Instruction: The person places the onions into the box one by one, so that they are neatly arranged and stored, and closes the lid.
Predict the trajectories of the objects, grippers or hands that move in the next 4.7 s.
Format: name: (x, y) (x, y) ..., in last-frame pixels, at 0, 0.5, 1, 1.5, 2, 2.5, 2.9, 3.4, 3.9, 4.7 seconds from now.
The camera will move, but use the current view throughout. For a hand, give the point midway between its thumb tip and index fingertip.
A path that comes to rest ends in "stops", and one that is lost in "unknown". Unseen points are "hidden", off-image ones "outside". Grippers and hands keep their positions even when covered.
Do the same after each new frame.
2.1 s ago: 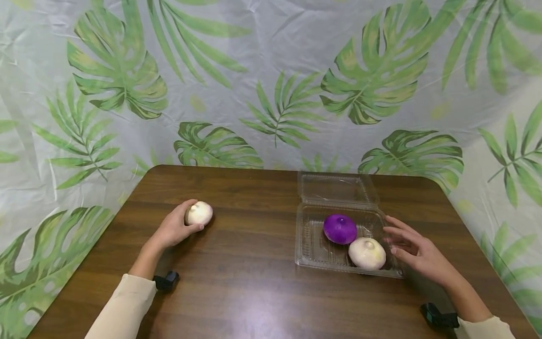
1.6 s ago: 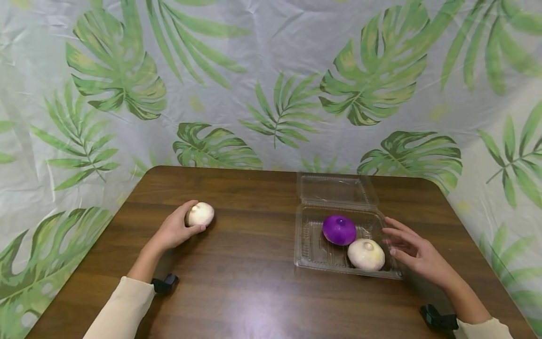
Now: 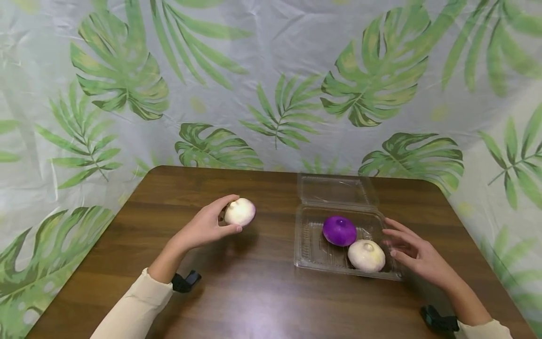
white onion with purple tinge: (240, 212) (256, 215) (272, 218) (285, 225) (299, 228) (307, 234) (316, 241) stops
left hand: (245, 212) (260, 214) (275, 218) (289, 224) (303, 227) (312, 233) (320, 240) stops

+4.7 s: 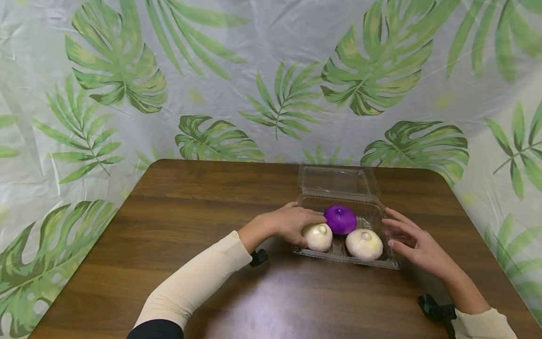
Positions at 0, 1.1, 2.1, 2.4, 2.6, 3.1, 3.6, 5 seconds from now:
left hand: (320, 233) (317, 229) (284, 208) (279, 212) (278, 213) (273, 209) (284, 199) (300, 180)

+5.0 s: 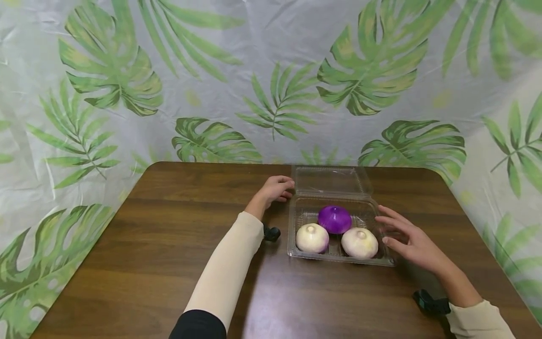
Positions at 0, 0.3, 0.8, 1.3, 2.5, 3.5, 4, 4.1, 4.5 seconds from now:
clear plastic box with hinged lid: (337, 216) (336, 216) (337, 211) (336, 204) (336, 201) stops
left hand: (297, 181) (298, 182) (298, 181) (297, 180) (297, 170) stops
right hand: (379, 228) (379, 229) (379, 229) (379, 228) (378, 229) (389, 181) (380, 168) stops

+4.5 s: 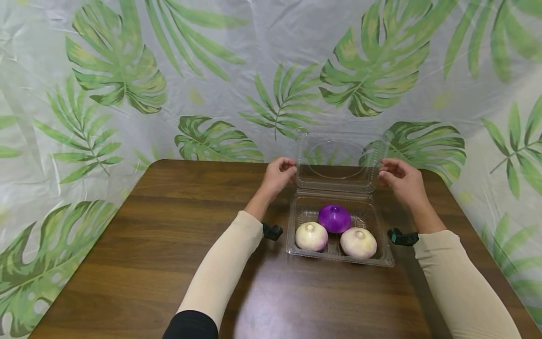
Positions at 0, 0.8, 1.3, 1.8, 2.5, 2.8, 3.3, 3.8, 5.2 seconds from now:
clear plastic box with hinged lid: (340, 200) (339, 201) (338, 199) (340, 196) (341, 198) (341, 198) (341, 201) (347, 203) (347, 218)
left hand: (300, 167) (301, 154) (301, 151) (299, 151) (302, 154) (303, 155) (303, 158) (304, 164) (305, 216)
right hand: (380, 167) (387, 162) (395, 156) (395, 156) (395, 156) (395, 158) (397, 162) (403, 167) (396, 220)

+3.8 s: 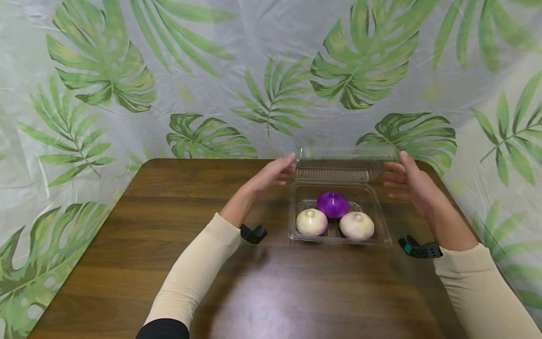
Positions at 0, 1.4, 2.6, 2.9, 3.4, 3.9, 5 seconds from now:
clear plastic box with hinged lid: (340, 197) (340, 212) stops
left hand: (297, 159) (299, 211) (299, 224) (298, 221) (296, 220) (299, 240) (300, 238)
right hand: (394, 160) (389, 213) (383, 222) (383, 224) (387, 223) (382, 243) (384, 242)

